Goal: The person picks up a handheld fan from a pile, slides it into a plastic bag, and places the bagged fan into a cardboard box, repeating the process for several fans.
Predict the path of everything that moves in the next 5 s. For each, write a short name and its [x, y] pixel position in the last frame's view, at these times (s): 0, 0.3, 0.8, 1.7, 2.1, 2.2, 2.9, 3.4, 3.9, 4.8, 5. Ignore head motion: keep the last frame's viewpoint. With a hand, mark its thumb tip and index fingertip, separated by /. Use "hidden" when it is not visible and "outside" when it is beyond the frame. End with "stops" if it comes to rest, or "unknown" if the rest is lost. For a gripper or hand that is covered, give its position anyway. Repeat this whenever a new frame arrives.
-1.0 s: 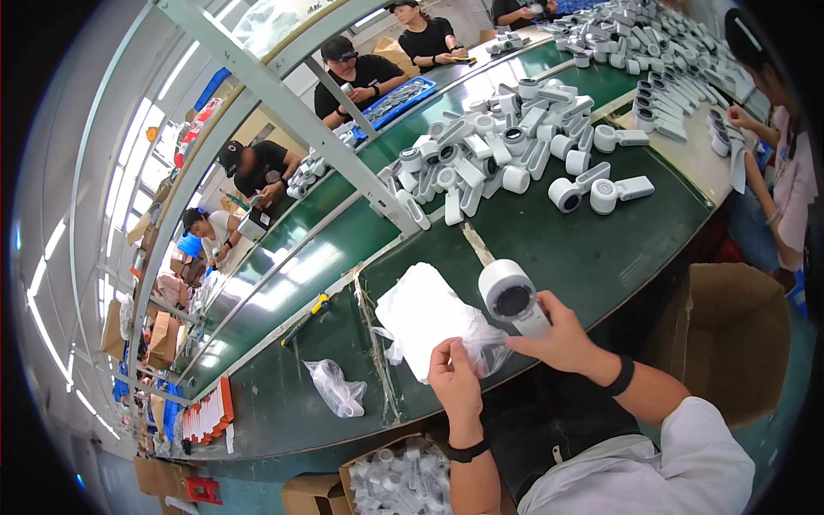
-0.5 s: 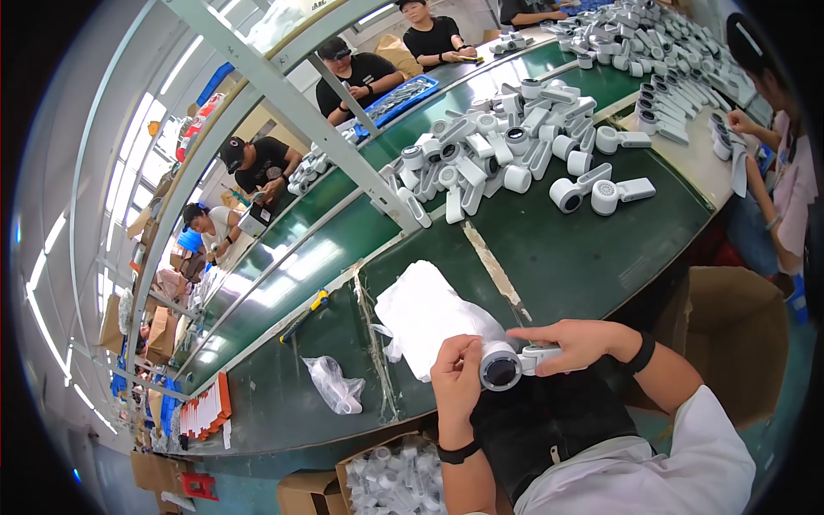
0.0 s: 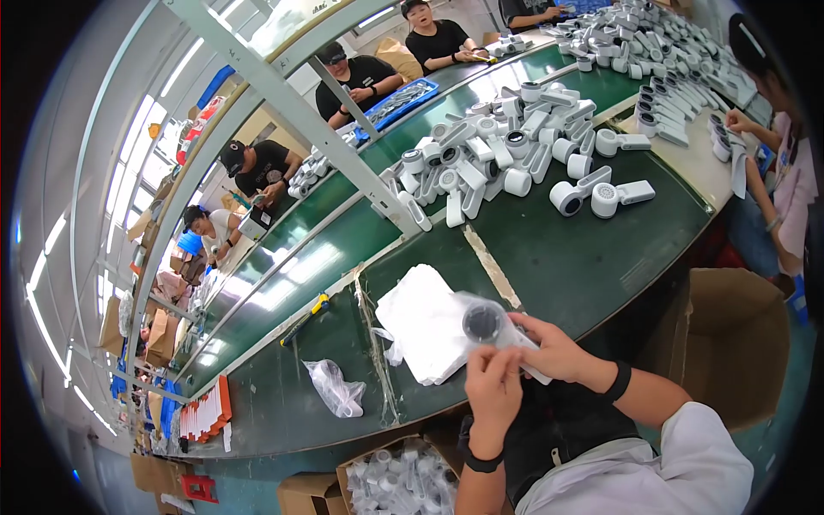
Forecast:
white handheld fan: [496, 332] [498, 323] [490, 334] [299, 421] [332, 384] [324, 387] stops
clear plastic bag: [487, 327] [497, 321] [485, 324] [300, 420] [328, 385] [321, 389] stops
white handheld fan: [617, 197] [617, 197] [617, 197] [617, 197] [617, 197] [617, 197] [603, 204] [525, 299] [514, 291] [528, 352] [531, 332]
clear plastic bag: hidden hidden hidden hidden hidden hidden hidden hidden [482, 348] [498, 323] [498, 321]
left hand: [514, 355]/[510, 350] [510, 366]/[508, 362] [499, 366]/[499, 343] [318, 431]/[309, 433] [325, 409]/[312, 413] [317, 414]/[302, 417] [458, 346]/[449, 341] [464, 340]/[461, 337] [452, 343]/[462, 341] [493, 343]/[493, 342] [511, 342]/[508, 337]
right hand: [514, 352]/[508, 315] [514, 338]/[511, 306] [518, 317]/[510, 315] [519, 347]/[518, 344] [531, 349]/[529, 341] [565, 304]/[564, 294] [627, 221]/[621, 204] [527, 344]/[524, 317] [511, 333]/[514, 315] [550, 363]/[529, 338] [543, 349]/[528, 322]

